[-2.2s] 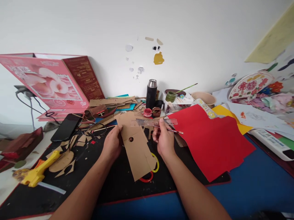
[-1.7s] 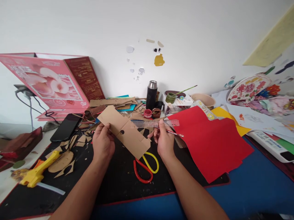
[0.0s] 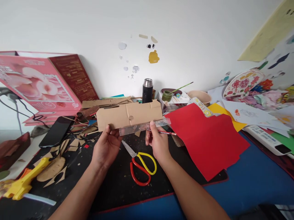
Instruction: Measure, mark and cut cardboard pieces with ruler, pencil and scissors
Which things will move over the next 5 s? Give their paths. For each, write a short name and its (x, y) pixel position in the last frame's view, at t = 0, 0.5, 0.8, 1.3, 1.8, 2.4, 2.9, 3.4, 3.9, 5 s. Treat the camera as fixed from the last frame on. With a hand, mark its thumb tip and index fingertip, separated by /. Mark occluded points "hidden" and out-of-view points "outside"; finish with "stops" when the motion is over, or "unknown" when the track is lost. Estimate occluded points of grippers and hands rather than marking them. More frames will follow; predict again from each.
brown cardboard strip with a hole: (130, 116) (133, 122) (127, 117) (128, 117) (130, 119) (140, 121) (136, 121) (138, 119) stops
clear plastic ruler: (145, 126) (125, 135) (140, 130) (143, 127) (145, 126) (145, 126) (138, 129) (138, 128) (137, 128) (134, 129)
red patterned pencil: (164, 133) (170, 133) (162, 132) (163, 131) stops
left hand: (110, 123)/(110, 127) (112, 125)/(110, 127) (107, 125)/(106, 126) (111, 127)/(109, 127) (115, 129)/(111, 127) (128, 135)/(129, 130) (124, 130)/(124, 128) (122, 130)/(124, 130) (119, 129)/(122, 128) (119, 128)/(122, 127)
right hand: (152, 120)/(150, 136) (148, 130)/(147, 139) (144, 126)/(145, 135) (150, 120)/(148, 135) stops

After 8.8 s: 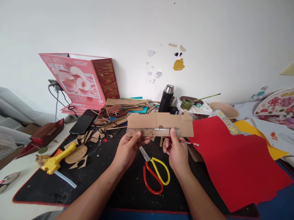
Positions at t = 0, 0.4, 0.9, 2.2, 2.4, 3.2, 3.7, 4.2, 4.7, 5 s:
brown cardboard strip with a hole: (160, 124) (160, 124) (160, 124) (160, 124) (161, 124) (161, 124) (160, 124) (158, 124) (155, 122) (154, 122)
clear plastic ruler: (153, 132) (153, 132) (153, 132) (153, 132) (153, 132) (153, 132) (153, 132) (151, 132) (148, 130) (147, 130)
left hand: (143, 131)/(145, 130) (144, 131)/(144, 129) (143, 131)/(143, 130) (143, 132)/(143, 130) (143, 131)/(143, 129) (144, 131)/(143, 130) (144, 132)/(143, 130) (143, 131)/(141, 130) (139, 129)/(136, 131) (139, 130)/(136, 131)

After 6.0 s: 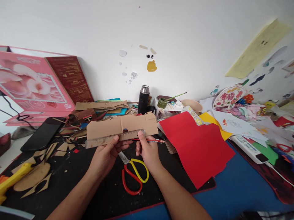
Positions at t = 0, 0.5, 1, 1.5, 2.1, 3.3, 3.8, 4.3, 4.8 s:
brown cardboard strip with a hole: (123, 127) (109, 127) (116, 128) (116, 128) (116, 128) (116, 128) (115, 128) (111, 127) (109, 125)
clear plastic ruler: (115, 138) (103, 136) (108, 137) (110, 138) (110, 138) (109, 138) (109, 138) (106, 137) (103, 135)
red patterned pencil: (151, 141) (150, 142) (156, 141) (162, 138) (160, 138) (160, 138) (160, 138) (162, 139) (150, 142)
left hand: (121, 135)/(125, 135) (111, 132)/(113, 132) (116, 133)/(118, 135) (117, 134)/(118, 134) (116, 135)/(117, 135) (117, 136)/(119, 139) (117, 135)/(119, 137) (114, 133)/(116, 134) (108, 131)/(107, 133)
right hand: (139, 130)/(138, 149) (141, 131)/(135, 144) (150, 130)/(142, 141) (157, 125)/(148, 133) (154, 124)/(146, 134) (154, 125)/(146, 134) (153, 125)/(145, 135) (156, 126)/(147, 134) (139, 132)/(134, 141)

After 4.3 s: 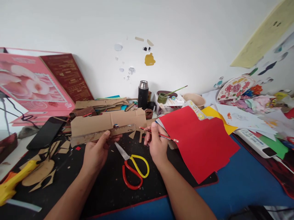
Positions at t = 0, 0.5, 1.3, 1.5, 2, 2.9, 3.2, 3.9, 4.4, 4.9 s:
brown cardboard strip with a hole: (109, 124) (107, 122) (118, 124) (118, 124) (117, 123) (110, 123) (117, 125) (114, 127) (110, 126) (110, 126)
clear plastic ruler: (104, 134) (101, 133) (113, 134) (113, 134) (113, 132) (123, 129) (131, 131) (128, 133) (131, 131) (131, 131)
red patterned pencil: (160, 135) (148, 138) (149, 137) (150, 136) (150, 136) (149, 136) (149, 136) (147, 138) (149, 136) (149, 136)
left hand: (112, 130)/(114, 131) (106, 128)/(106, 130) (118, 136)/(120, 134) (119, 136)/(119, 136) (115, 133)/(113, 130) (106, 128)/(104, 130) (113, 131)/(114, 128) (119, 136)/(120, 136) (114, 132)/(114, 135) (114, 133)/(115, 133)
right hand: (154, 122)/(145, 131) (136, 129)/(133, 138) (135, 127)/(134, 142) (136, 126)/(134, 141) (135, 127)/(135, 141) (137, 127)/(133, 136) (136, 126)/(135, 144) (133, 128)/(133, 146) (135, 126)/(135, 144) (135, 126)/(135, 144)

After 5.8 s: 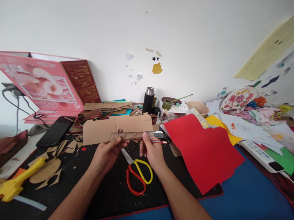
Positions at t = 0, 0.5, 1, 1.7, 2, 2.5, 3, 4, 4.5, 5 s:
brown cardboard strip with a hole: (118, 129) (118, 129) (118, 129) (116, 128) (109, 127) (113, 132) (107, 132) (148, 156) (166, 175) (171, 191)
clear plastic ruler: (137, 136) (137, 136) (137, 136) (136, 135) (135, 131) (132, 134) (129, 134) (157, 138) (157, 138) hidden
red patterned pencil: (155, 141) (155, 141) (155, 141) (154, 141) (155, 139) (160, 140) (162, 139) (184, 151) (188, 157) hidden
left hand: (122, 138)/(122, 136) (121, 135)/(123, 133) (122, 136)/(124, 137) (118, 134)/(120, 134) (112, 131)/(113, 134) (111, 130)/(109, 131) (109, 129)/(106, 130) (138, 145)/(139, 146) (159, 166)/(162, 168) (160, 178)/(168, 181)
right hand: (143, 131)/(141, 149) (143, 131)/(141, 149) (143, 131)/(142, 149) (143, 132)/(142, 148) (148, 130)/(141, 139) (146, 130)/(146, 142) (155, 126)/(148, 140) (172, 138)/(168, 147) (177, 143)/(169, 152) unknown

